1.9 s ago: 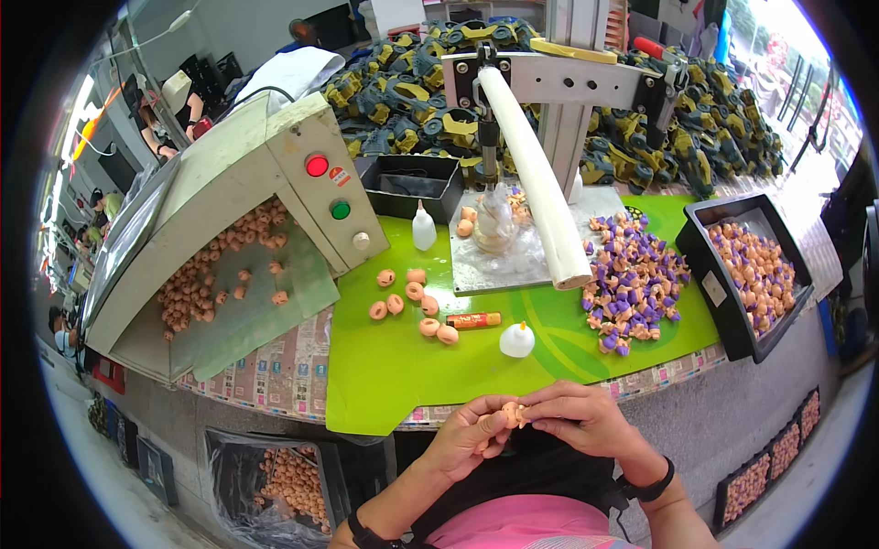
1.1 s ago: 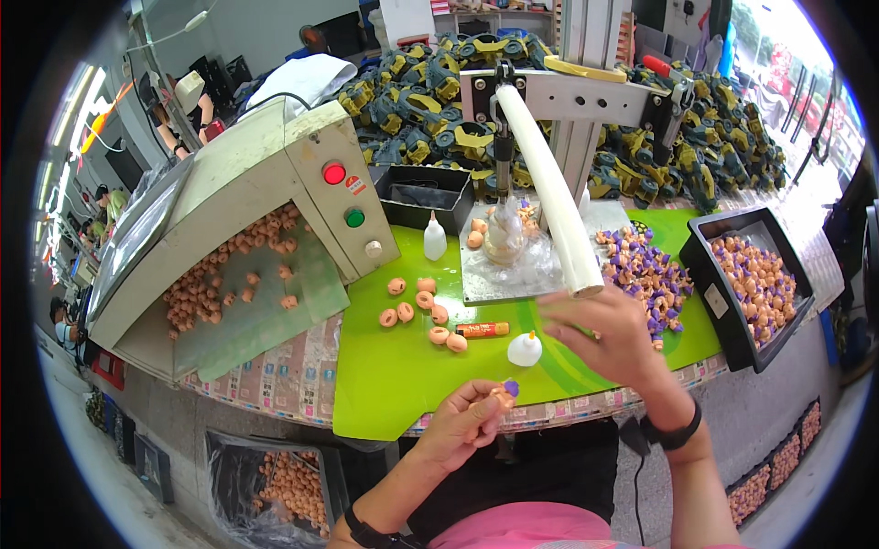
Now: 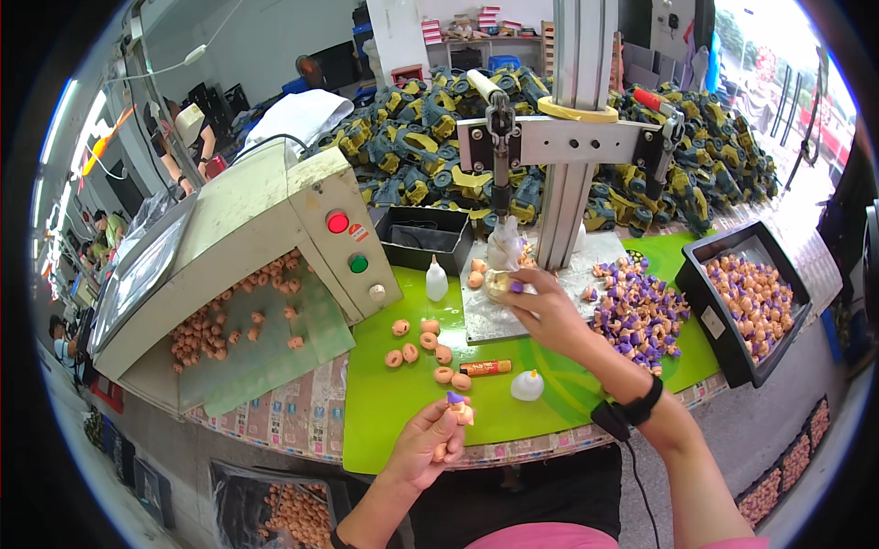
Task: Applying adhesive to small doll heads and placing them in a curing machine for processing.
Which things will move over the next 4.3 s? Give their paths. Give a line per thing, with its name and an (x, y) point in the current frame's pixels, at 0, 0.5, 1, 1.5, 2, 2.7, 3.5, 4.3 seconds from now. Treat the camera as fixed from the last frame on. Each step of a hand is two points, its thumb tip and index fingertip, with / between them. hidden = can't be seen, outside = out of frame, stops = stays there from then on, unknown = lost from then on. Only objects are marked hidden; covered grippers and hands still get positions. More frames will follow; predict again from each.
white glue bottle with yellow nozzle: (527, 386) (527, 386) (527, 386) (527, 386) (527, 386) (527, 386) (576, 412) (614, 417)
white press lever: (483, 84) (483, 84) (483, 84) (480, 84) (531, 212) (530, 244) stops
assembled peach and purple doll: (459, 408) (474, 303) (492, 280) (491, 281) hidden hidden hidden hidden
peach doll head: hidden hidden hidden hidden hidden (450, 497) (496, 433) (529, 427)
peach doll head: (439, 452) hidden hidden hidden hidden (433, 532) (475, 478) (501, 469)
left hand: (450, 413)/(465, 408) (475, 304)/(477, 310) (497, 284)/(488, 277) (497, 286)/(487, 278) (481, 301)/(475, 291) (435, 498)/(449, 482) (484, 440)/(490, 418) (518, 434)/(523, 415)
right hand: (517, 310)/(503, 297) (762, 318)/(774, 302) (663, 336)/(666, 314) (463, 127)/(490, 75) (506, 362)/(493, 317) (529, 399)/(543, 355) (559, 438)/(560, 397) (588, 442)/(606, 415)

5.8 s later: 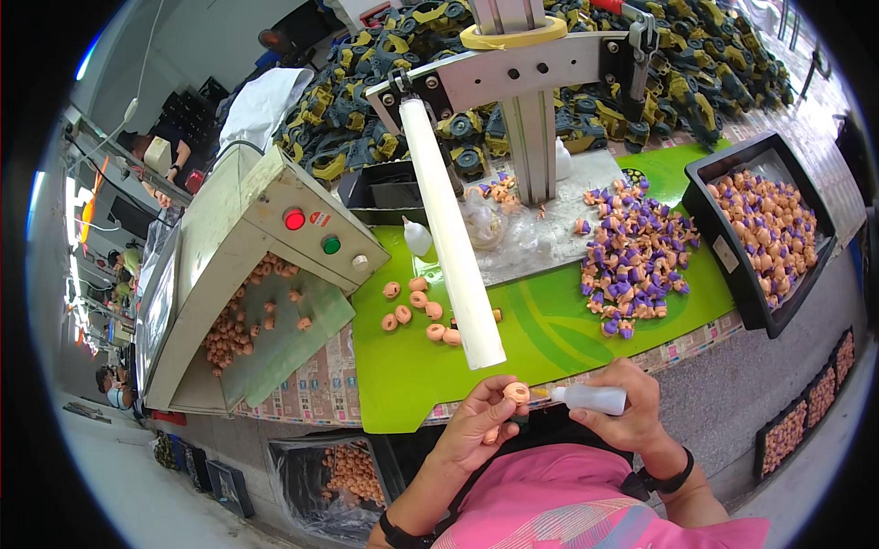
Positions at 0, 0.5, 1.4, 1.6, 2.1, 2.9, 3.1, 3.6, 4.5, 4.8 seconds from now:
white glue bottle with yellow nozzle: (592, 398) (595, 394) (528, 339) stops
white press lever: (449, 231) (449, 231) (449, 231) (449, 231) (449, 231) (449, 231) (449, 231) outside (388, 50) (388, 50)
peach doll head: (516, 394) (508, 389) (489, 390) (503, 392) (514, 394) (533, 413) (523, 409) (479, 396) (419, 366) (429, 322)
purple and peach doll body: hidden hidden hidden hidden (552, 387) (555, 417) (536, 396) (480, 381) (405, 356) (415, 311)
peach doll head: (490, 435) (486, 433) (471, 433) (481, 435) (489, 436) (472, 435) (469, 435) (459, 434) (404, 405) (411, 364)
left hand: (506, 404)/(511, 381) (502, 405)/(501, 378) (486, 405)/(481, 378) (497, 407)/(494, 381) (501, 402)/(511, 380) (527, 416)/(538, 404) (511, 413)/(522, 398) (467, 395)/(477, 388) (411, 368)/(416, 359) (420, 321)/(424, 310)
right hand: (570, 414)/(590, 387) (570, 414)/(588, 386) (572, 325)/(573, 298) (601, 259)/(597, 242) (552, 398)/(543, 377) (560, 420)/(548, 406) (552, 399)/(542, 382) (332, 72)/(306, 34) (637, 222)/(629, 197) (749, 239)/(755, 211)

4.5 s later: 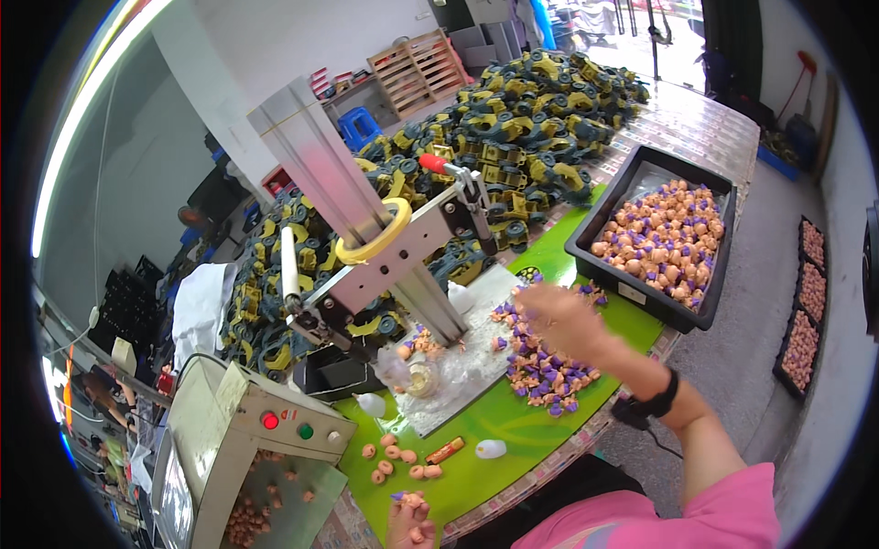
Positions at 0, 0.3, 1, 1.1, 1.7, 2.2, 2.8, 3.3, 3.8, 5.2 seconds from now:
white glue bottle with yellow nozzle: (490, 449) (490, 449) (490, 449) (490, 449) (490, 449) hidden hidden (510, 470) (505, 479) (501, 482)
white press lever: (290, 262) (290, 262) (290, 262) (290, 262) (260, 228) (374, 398) (374, 413) stops
peach doll head: (415, 501) (407, 466) (415, 383) (416, 383) (415, 379) hidden hidden hidden hidden hidden
purple and peach doll body: (400, 497) (391, 461) hidden hidden hidden hidden hidden hidden hidden hidden
peach doll head: (416, 534) (406, 501) hidden hidden hidden (424, 455) (474, 511) (473, 498) (479, 492) (479, 493)
left hand: (408, 505)/(409, 497) (399, 467)/(398, 458) (416, 382)/(410, 384) (419, 381)/(410, 384) (425, 381)/(416, 376) (417, 425)/(420, 415) (474, 510)/(476, 500) (467, 505)/(469, 487) (474, 499)/(474, 484) (478, 501)/(473, 486)
right hand: (537, 319)/(521, 304) (650, 261)/(644, 236) (561, 377)/(549, 354) (542, 390)/(529, 368) (262, 284)/(283, 211) (421, 473)/(370, 450) (502, 459)/(489, 429) (515, 484)/(507, 453) (513, 490)/(514, 465) (519, 489)/(522, 469)

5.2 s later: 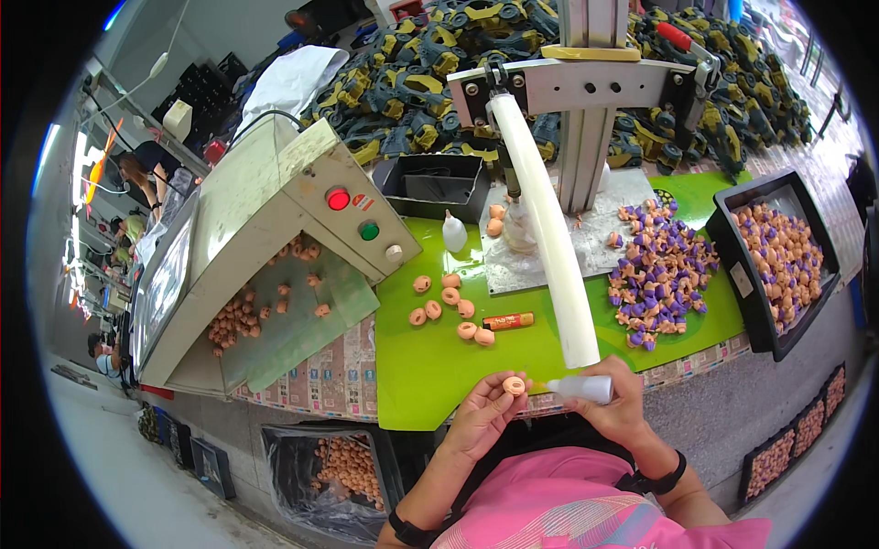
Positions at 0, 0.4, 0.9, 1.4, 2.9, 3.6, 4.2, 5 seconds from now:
white glue bottle with yellow nozzle: (582, 388) (545, 351) (539, 344) stops
white press lever: (548, 228) (548, 228) (548, 228) (548, 228) outside (481, 21) stops
peach doll head: (514, 386) (506, 387) (502, 389) (519, 393) (506, 404) (488, 394) (498, 273) (507, 236)
purple and peach doll body: hidden hidden hidden (584, 361) (513, 393) (492, 379) (489, 261) (497, 242)
left hand: (508, 395)/(511, 375) (502, 396)/(503, 374) (494, 398)/(498, 379) (507, 399)/(517, 380) (497, 407)/(506, 393) (475, 393)/(484, 382) (494, 274)/(495, 264) (515, 239)/(505, 233)
right hand: (564, 403)/(581, 383) (549, 369)/(559, 342) (600, 320)/(601, 295) (578, 365)/(576, 350) (470, 128)/(447, 94) (525, 263)/(517, 248) (769, 283)/(784, 268) (506, 112)/(510, 49)

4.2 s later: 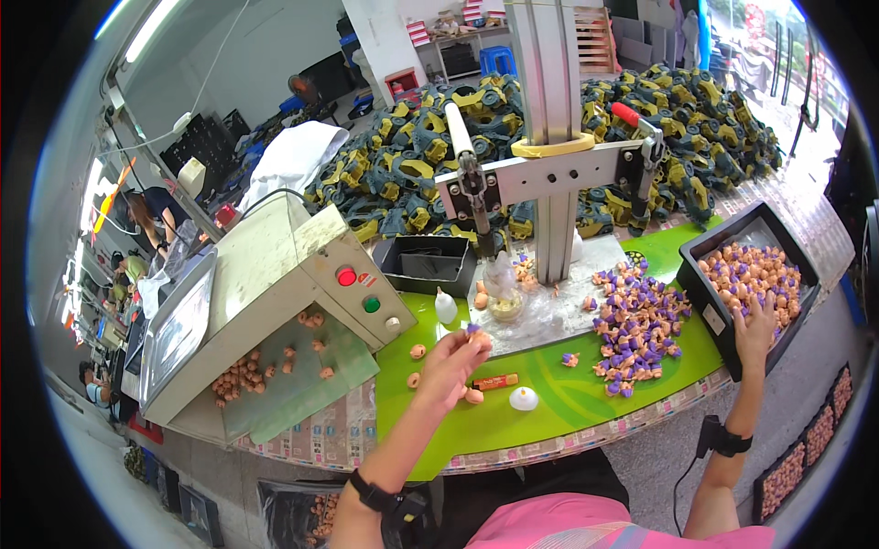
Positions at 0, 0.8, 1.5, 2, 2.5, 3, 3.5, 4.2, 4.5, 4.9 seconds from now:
white press lever: (459, 130) (459, 130) (418, 71) (497, 249) (507, 298) stops
orange tube: (496, 382) (496, 382) (496, 382) (496, 382) (496, 382) (497, 359) (510, 366) (530, 375) stops
peach doll head: (481, 340) (489, 308) (497, 304) hidden hidden hidden hidden hidden hidden hidden
purple and peach doll body: (472, 331) (480, 313) hidden hidden hidden hidden hidden hidden hidden hidden
left hand: (478, 342)/(479, 333) (496, 310)/(487, 305) (499, 306)/(494, 303) (492, 321)/(482, 300) (480, 420)/(476, 402) (495, 442)/(494, 429) (490, 438)/(489, 428) stops
right hand: (741, 313)/(754, 296) (475, 211)/(475, 160) (432, 125)/(434, 95) (436, 260)/(436, 216) (526, 356)/(514, 335) (512, 366)/(501, 357) (537, 376)/(554, 379) stops

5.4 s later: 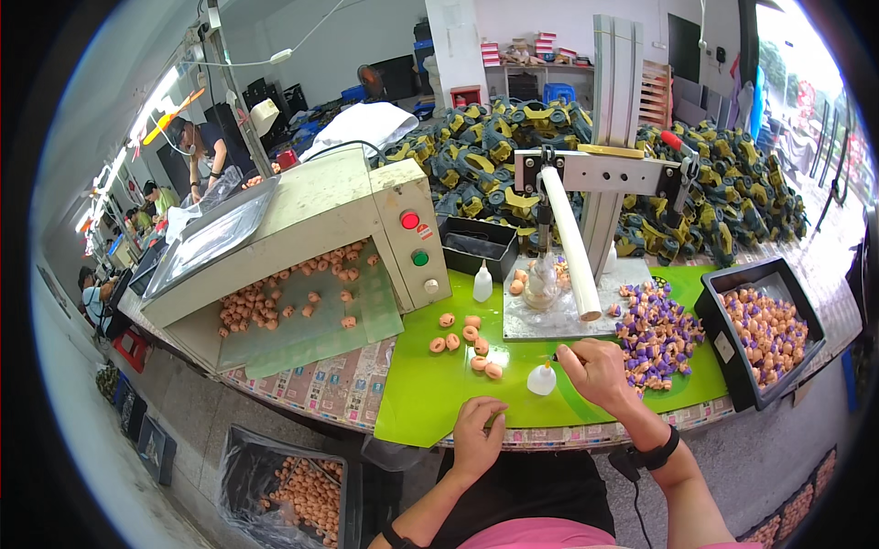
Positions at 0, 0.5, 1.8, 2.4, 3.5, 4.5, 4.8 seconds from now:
white glue bottle with yellow nozzle: (543, 379) (543, 379) (538, 382) (575, 405) (574, 435) stops
peach doll head: (493, 371) (493, 371) (476, 366) (494, 428) (513, 429) stops
left hand: (501, 416)/(503, 407) (500, 417)/(502, 407) (481, 373)/(482, 358) (483, 429)/(495, 417) (506, 437)/(511, 421) stops
right hand: (562, 350)/(570, 361) (561, 351)/(571, 362) (536, 399)/(547, 367) (566, 415)/(572, 392) (554, 449)/(575, 427) stops

